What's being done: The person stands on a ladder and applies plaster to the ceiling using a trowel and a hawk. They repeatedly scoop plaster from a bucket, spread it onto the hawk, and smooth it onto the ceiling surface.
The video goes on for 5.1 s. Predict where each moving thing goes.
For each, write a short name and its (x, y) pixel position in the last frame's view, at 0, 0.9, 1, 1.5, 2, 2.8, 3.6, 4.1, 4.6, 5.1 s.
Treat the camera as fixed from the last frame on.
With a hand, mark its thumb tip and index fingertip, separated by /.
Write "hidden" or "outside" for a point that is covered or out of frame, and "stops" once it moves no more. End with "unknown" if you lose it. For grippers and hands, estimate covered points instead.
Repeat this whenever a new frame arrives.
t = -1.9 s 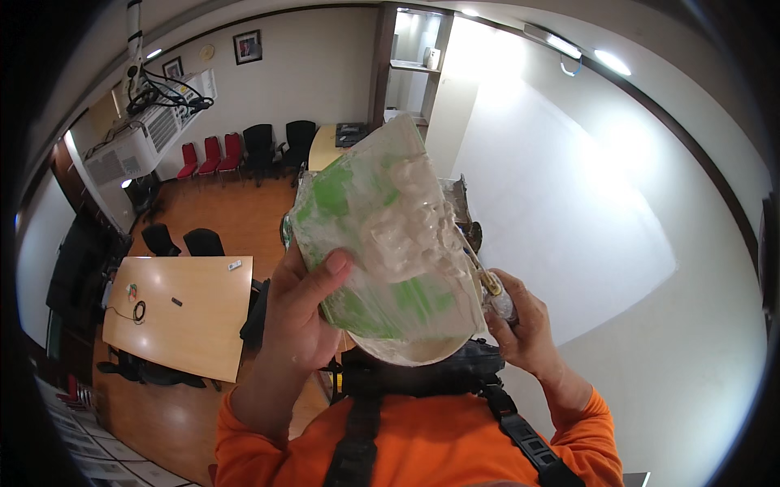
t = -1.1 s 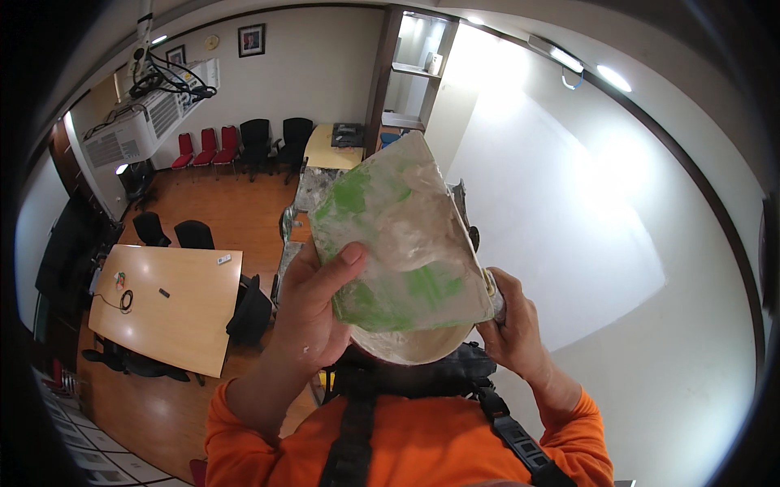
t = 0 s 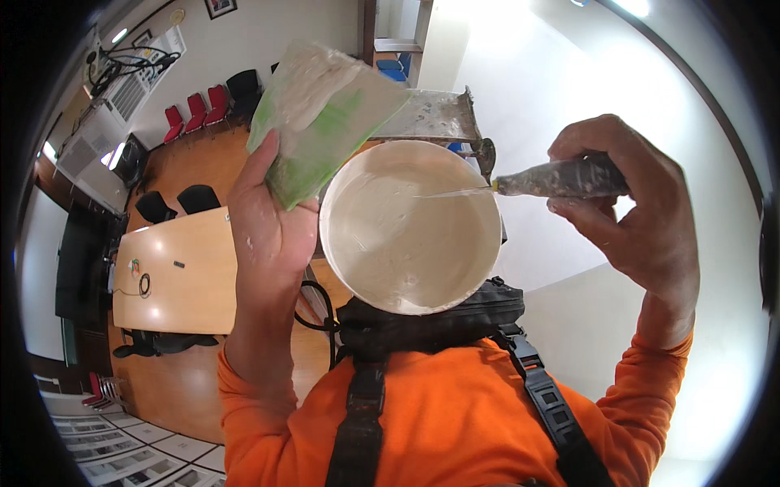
green plastic plaster spreader: (317, 118) (358, 129) (359, 129) (361, 127) (360, 127) (355, 128) (338, 124) (370, 148) (330, 139) (301, 151)
metal putty knife with black and yellow handle: (512, 185) (459, 267) (440, 288) (392, 280) (414, 298) (472, 216) (503, 157) (577, 104) (528, 177) (532, 158)
left hand: (268, 136)/(291, 114) (308, 122)/(318, 113) (309, 122)/(320, 111) (316, 123)/(328, 118) (318, 119)/(328, 109) (316, 120)/(326, 108) (295, 119)/(310, 108) (297, 146)/(333, 129) (252, 138)/(295, 117) (235, 152)/(260, 133)
right hand: (564, 204)/(564, 163) (474, 277)/(496, 230) (473, 300)/(498, 229) (415, 334)/(412, 259) (470, 370)/(471, 335) (481, 145)/(471, 136) (567, 119)/(541, 116) (640, 189)/(661, 149) (565, 242)/(588, 225) (594, 202)/(598, 168)

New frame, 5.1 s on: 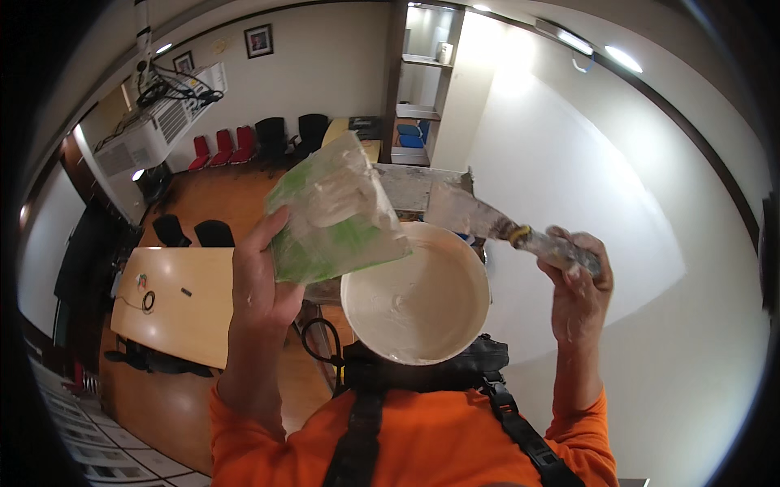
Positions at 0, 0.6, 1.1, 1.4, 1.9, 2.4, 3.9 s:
green plastic plaster spreader: (333, 215) (359, 207) (299, 193) (285, 204) (283, 200) (323, 183) (502, 10)
metal putty knife with black and yellow handle: (517, 235) (489, 233) (465, 281) (465, 284) (454, 236) (430, 233) (430, 233)
red plaster bucket: (414, 293) (414, 293) (414, 293) (414, 293) (405, 253) (389, 239) (389, 239)
left hand: (280, 206)/(300, 194) (304, 204)/(331, 194) (250, 204)/(266, 190) (242, 214)/(257, 200) (233, 204)/(246, 189) (256, 178)/(284, 159) (273, 252)/(272, 234)
right hand: (569, 269)/(576, 240) (508, 291)/(524, 258) (522, 246)/(524, 219) (501, 291)/(498, 270) (483, 262)/(470, 252) (500, 224)/(482, 241) (518, 51)/(491, 40)

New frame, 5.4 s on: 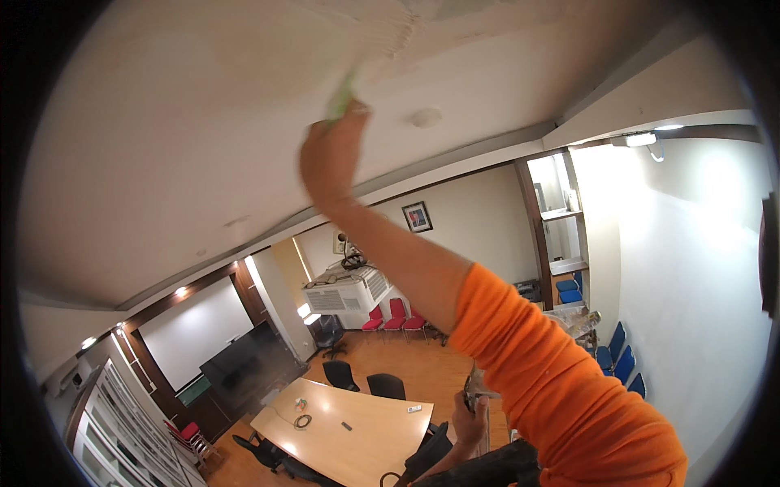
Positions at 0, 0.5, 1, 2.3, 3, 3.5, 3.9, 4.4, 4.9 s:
green plastic plaster spreader: (345, 91) (322, 3) (396, 97) (396, 53) (455, 12) (132, 86) outside (119, 64) (577, 262)
right hand: (325, 120)/(353, 91) (290, 47)/(325, 20) (393, 90)/(391, 84) (374, 58)/(403, 54) (375, 67)/(426, 7) (155, 130)/(140, 73) (346, 0)/outside (129, 133)/(123, 61) (597, 270)/(587, 268)

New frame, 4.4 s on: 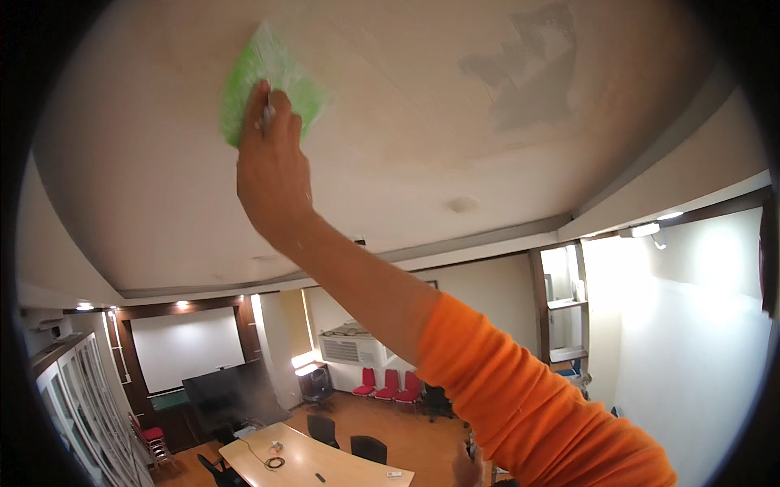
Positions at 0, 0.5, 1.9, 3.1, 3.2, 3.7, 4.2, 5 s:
green plastic plaster spreader: (268, 88) (567, 330) (581, 326) (548, 329) (547, 329) (546, 342) (556, 324) (542, 338)
metal putty knife with black and yellow handle: hidden (549, 398) (496, 351) (500, 355) (499, 356) (492, 360) (483, 364) (495, 363)
left hand: (484, 448)/(471, 444) (474, 454)/(467, 451) (466, 342)/(463, 345) (477, 359)/(483, 361) (476, 360)/(483, 362) (459, 367)/(469, 370) (454, 375)/(460, 375) (469, 369)/(481, 373)
right hand: (256, 150)/(274, 88) (582, 335)/(575, 335) (585, 347)/(581, 347) (558, 353)/(553, 344) (558, 353)/(552, 344) (561, 360)/(554, 351) (562, 352)/(560, 355) (554, 359)/(547, 349)

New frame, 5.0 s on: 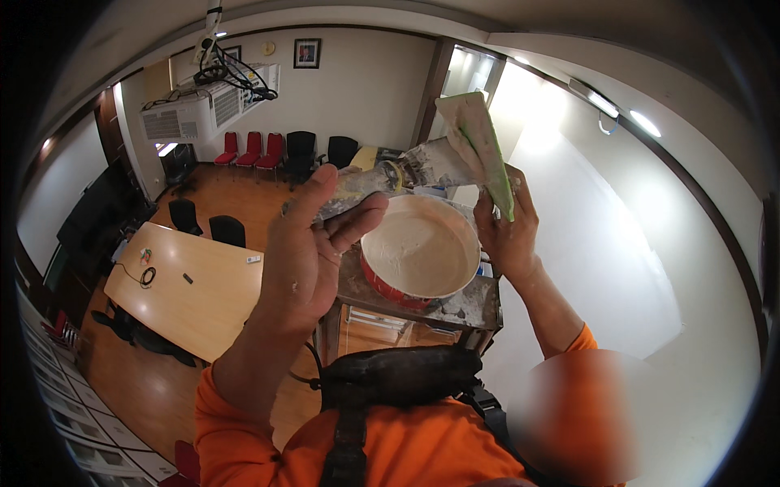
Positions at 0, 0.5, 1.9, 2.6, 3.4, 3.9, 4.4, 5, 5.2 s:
green plastic plaster spreader: (480, 146) (478, 169) (466, 185) (505, 186) (461, 225) (506, 216) (455, 213) (520, 218) (513, 216)
metal putty knife with black and yellow handle: (390, 178) (379, 180) (351, 181) (349, 161) (374, 207) (362, 190) (371, 213) (389, 209) (395, 221)
left hand: (324, 168)/(350, 177) (299, 171)/(323, 176) (288, 183)/(314, 185) (286, 187)/(305, 167) (322, 250)/(316, 224) (307, 211)/(311, 187) (339, 245)/(336, 201) (333, 240)/(345, 225) (348, 240)/(343, 210)
right hand: (486, 190)/(485, 170) (493, 214)/(489, 174) (480, 230)/(477, 191) (537, 215)/(523, 209) (501, 239)/(475, 229) (540, 242)/(522, 230) (498, 234)/(479, 226) (550, 241)/(536, 233) (545, 242)/(529, 230)

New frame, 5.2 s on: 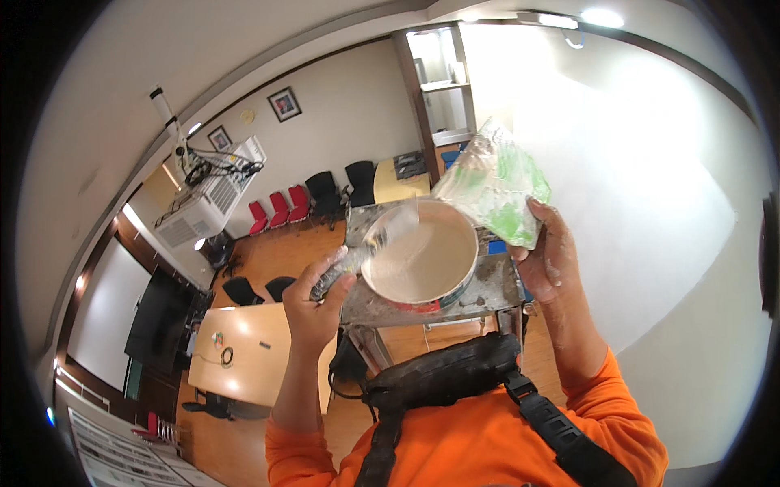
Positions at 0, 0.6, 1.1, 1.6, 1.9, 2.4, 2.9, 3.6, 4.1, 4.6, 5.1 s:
green plastic plaster spreader: (494, 185) (493, 133) outside hidden hidden hidden hidden hidden hidden hidden hidden
metal putty knife with black and yellow handle: (369, 246) (361, 272) (344, 289) stops
left hand: (348, 273)/(335, 250) (348, 277)/(326, 249) (367, 289)/(351, 271) (376, 294)/(359, 277) (380, 297)/(363, 280) (387, 298)/(369, 281) (384, 301)/(365, 283) (378, 298)/(358, 282) (376, 296)/(356, 281) (383, 299)/(361, 285) (381, 308)/(354, 290)
right hand: (536, 198)/(518, 191) (524, 170)/(513, 151) (491, 29)/(483, 21) unknown

